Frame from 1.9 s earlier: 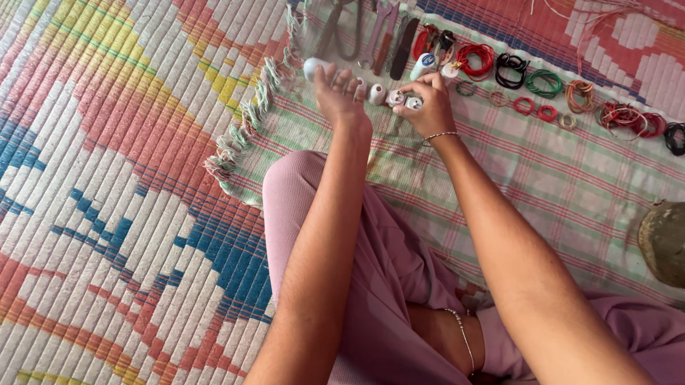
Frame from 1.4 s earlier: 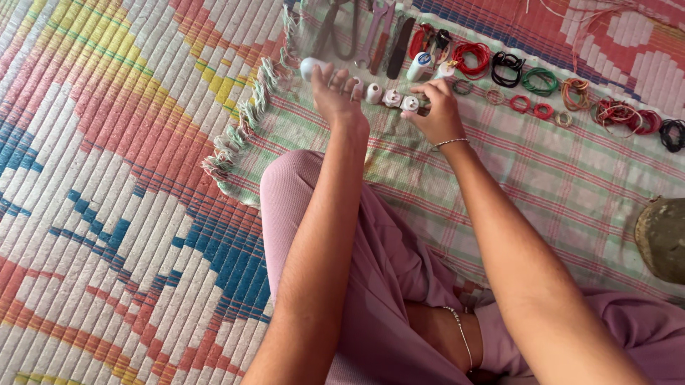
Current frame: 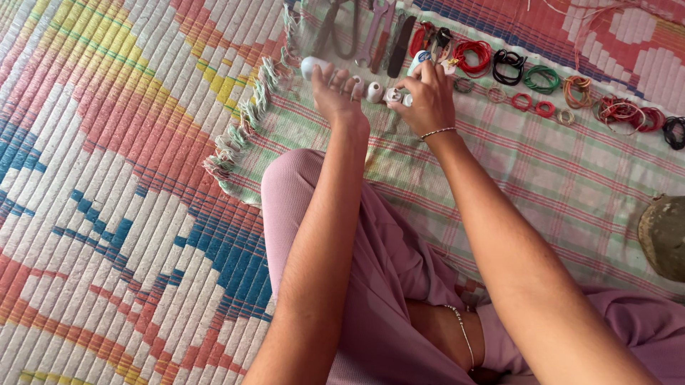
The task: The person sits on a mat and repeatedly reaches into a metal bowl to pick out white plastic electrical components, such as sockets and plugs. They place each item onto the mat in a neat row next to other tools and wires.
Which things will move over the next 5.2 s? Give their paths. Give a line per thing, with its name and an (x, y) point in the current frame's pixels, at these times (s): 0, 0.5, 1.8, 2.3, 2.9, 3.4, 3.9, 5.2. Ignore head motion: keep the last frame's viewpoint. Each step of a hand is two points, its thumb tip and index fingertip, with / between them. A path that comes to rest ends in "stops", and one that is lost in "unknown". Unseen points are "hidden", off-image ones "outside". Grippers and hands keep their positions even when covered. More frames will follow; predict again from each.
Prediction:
dark metal container: (665, 237) (665, 237) (665, 237) (672, 216) (676, 229) (668, 246) (671, 242) outside
left hand: (315, 69)/(332, 65) (316, 71)/(332, 65) (461, 119)/(448, 106) (675, 211)/(614, 171) (670, 242)/(643, 201) (626, 255)/(633, 203) (639, 252)/(644, 198) (647, 250)/(637, 196)
right hand: (390, 107)/(400, 91) (390, 106)/(398, 90) (545, 176)/(554, 176) outside outside outside (682, 244)/(676, 230) outside

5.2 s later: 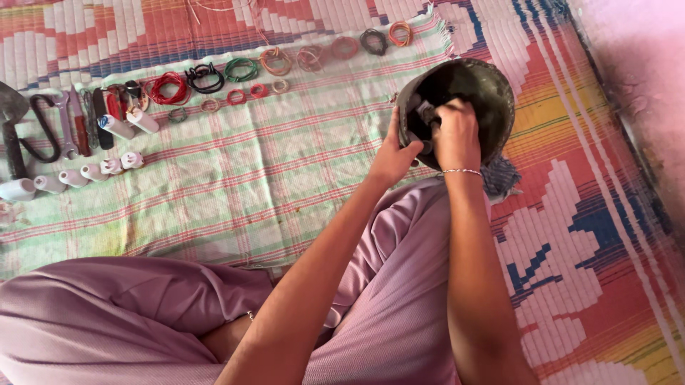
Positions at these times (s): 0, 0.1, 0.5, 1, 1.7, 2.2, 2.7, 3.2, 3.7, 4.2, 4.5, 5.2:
dark metal container: (455, 114) (458, 109) (448, 100) (449, 118) stops
small white socket: (427, 111) (433, 102) (440, 76) (435, 70) (175, 192) (150, 165) (157, 163) (162, 160) (163, 159) (163, 158) (163, 157) (155, 165)
left hand: (417, 147)/(390, 109) (422, 139)/(393, 102) (428, 106)/(407, 101) (399, 101)/(370, 100) (65, 178)/(67, 169) (54, 192)/(68, 179) (50, 193)/(64, 181) (53, 190)/(68, 178) (53, 189)/(66, 177) (53, 188)/(68, 176) (51, 188)/(65, 176) (35, 172)/(66, 174)
right hand: (440, 125)/(436, 112) (438, 116)/(439, 106) (436, 83)/(445, 79) (439, 66)/(449, 65) (229, 164)/(230, 149) (198, 158)/(196, 142) (206, 158)/(202, 142) (209, 159)/(204, 140) (206, 159)/(204, 140) (206, 158)/(204, 139) (205, 158)/(205, 140) (203, 162)/(199, 127)

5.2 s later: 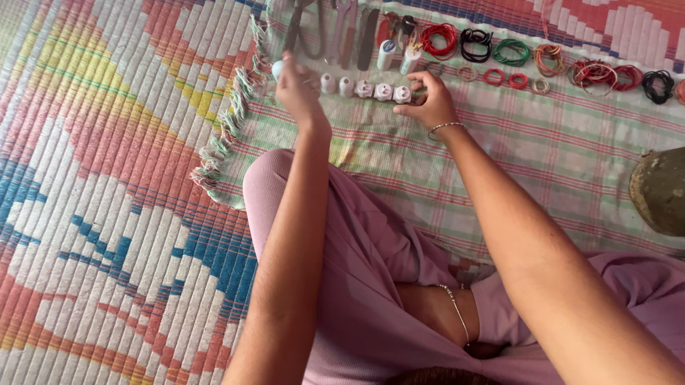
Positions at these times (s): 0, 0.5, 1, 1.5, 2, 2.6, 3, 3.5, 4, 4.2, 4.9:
dark metal container: (660, 191) (660, 191) (660, 191) (663, 175) (677, 175) (652, 201) (648, 201) (653, 198) (653, 199) (655, 199) (665, 175)
left hand: (285, 56)/(301, 69) (402, 171)/(388, 146) (527, 185)/(521, 154) (684, 182)/(641, 185) outside/(638, 149) (624, 224)/(620, 165) (627, 223)/(623, 164) (626, 223)/(617, 164) (625, 222)/(619, 163) (623, 222)/(616, 164) outside/(636, 147)
right hand: (396, 113)/(410, 80) (456, 183)/(458, 148) (622, 216)/(663, 180) (641, 220)/outside (657, 228)/outside (648, 266)/(664, 243) (663, 228)/(658, 224) (660, 223)/(654, 223) (627, 221)/(644, 226) (640, 213)/(664, 212) outside

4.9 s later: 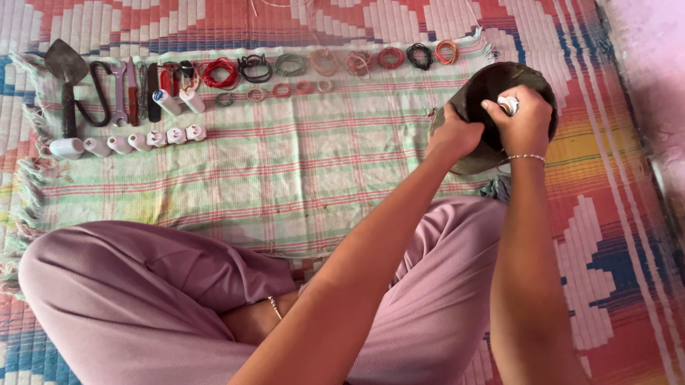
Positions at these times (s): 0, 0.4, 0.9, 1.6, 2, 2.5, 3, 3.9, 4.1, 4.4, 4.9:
dark metal container: (496, 114) (484, 115) (511, 131) stops
small white socket: (508, 105) (519, 95) (373, 125) (121, 163) (88, 159) (88, 159) (81, 153) stops
left hand: (482, 127)/(444, 101) (487, 124)/(436, 105) (283, 127)/(285, 125) (35, 196)/(50, 182) (39, 190)/(59, 178) (35, 186)/(55, 171) (31, 185)/(54, 168) (36, 182)/(61, 166) (35, 181)/(59, 165) (7, 172)/(41, 162) (246, 108)/(211, 98)
right hand: (484, 104)/(505, 98) (503, 101)/(516, 88) (399, 102)/(382, 108) (160, 162)/(152, 145) (136, 158)/(124, 144) (132, 161)/(129, 143) (122, 155)/(122, 139) (125, 159)/(121, 138) (135, 161)/(129, 142) (191, 179)/(176, 172) (367, 158)/(365, 155)

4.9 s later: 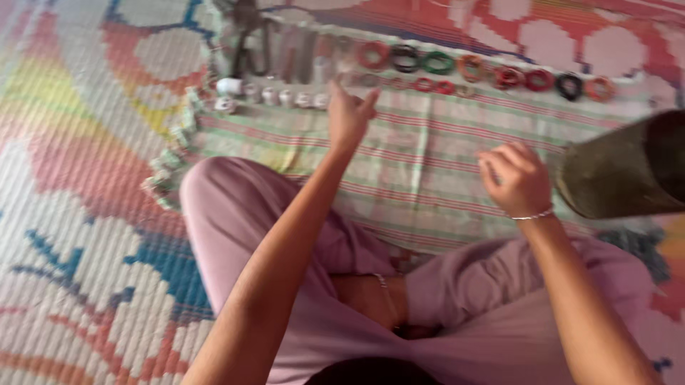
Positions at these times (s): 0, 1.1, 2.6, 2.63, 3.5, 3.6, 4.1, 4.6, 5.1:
dark metal container: (626, 167) (603, 164) (603, 180) (602, 180) (602, 172) (607, 172) (600, 157) (584, 174) (584, 174)
white cylindrical plastic holder: hidden hidden hidden hidden (681, 167) outside (675, 147) (672, 153) (402, 126)
left hand: (376, 92)/(344, 77) (591, 174)/(553, 135) (566, 192)/(557, 139) (566, 192)/(558, 139) (564, 188)/(553, 138) (567, 187)/(559, 136) (595, 157)/(557, 130) (564, 158)/(521, 118) (403, 108)/(398, 143)
right hand: (484, 162)/(483, 159) (588, 224)/(614, 192) (578, 190)/(581, 191) (577, 190)/(581, 191) (655, 177)/(679, 171) (667, 180)/outside (654, 148)/(661, 144) (662, 153)/(670, 139) (401, 125)/(402, 103)

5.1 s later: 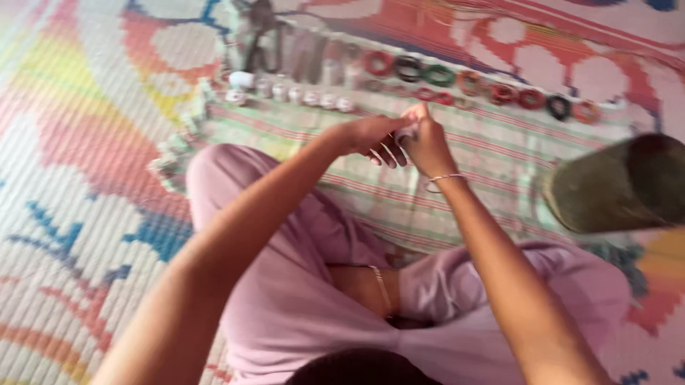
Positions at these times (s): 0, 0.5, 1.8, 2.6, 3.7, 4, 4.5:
dark metal container: (616, 185) (616, 185) (616, 185) (616, 185) (595, 181) stops
white cylindrical plastic holder: (407, 130) (310, 110) (260, 104) (254, 102) stops
left hand: (409, 116)/(402, 149) (313, 101)/(316, 121) (177, 115)/(209, 99) (181, 109)/(213, 97) (581, 166)/(531, 180) (585, 178)/(568, 194) (561, 190)/(545, 154)
right hand: (406, 132)/(408, 112) (317, 116)/(312, 108) (266, 112)/(273, 99) (284, 107)/(290, 96) (610, 216)/(621, 204) (598, 228)/(613, 205) (582, 236)/(600, 215)

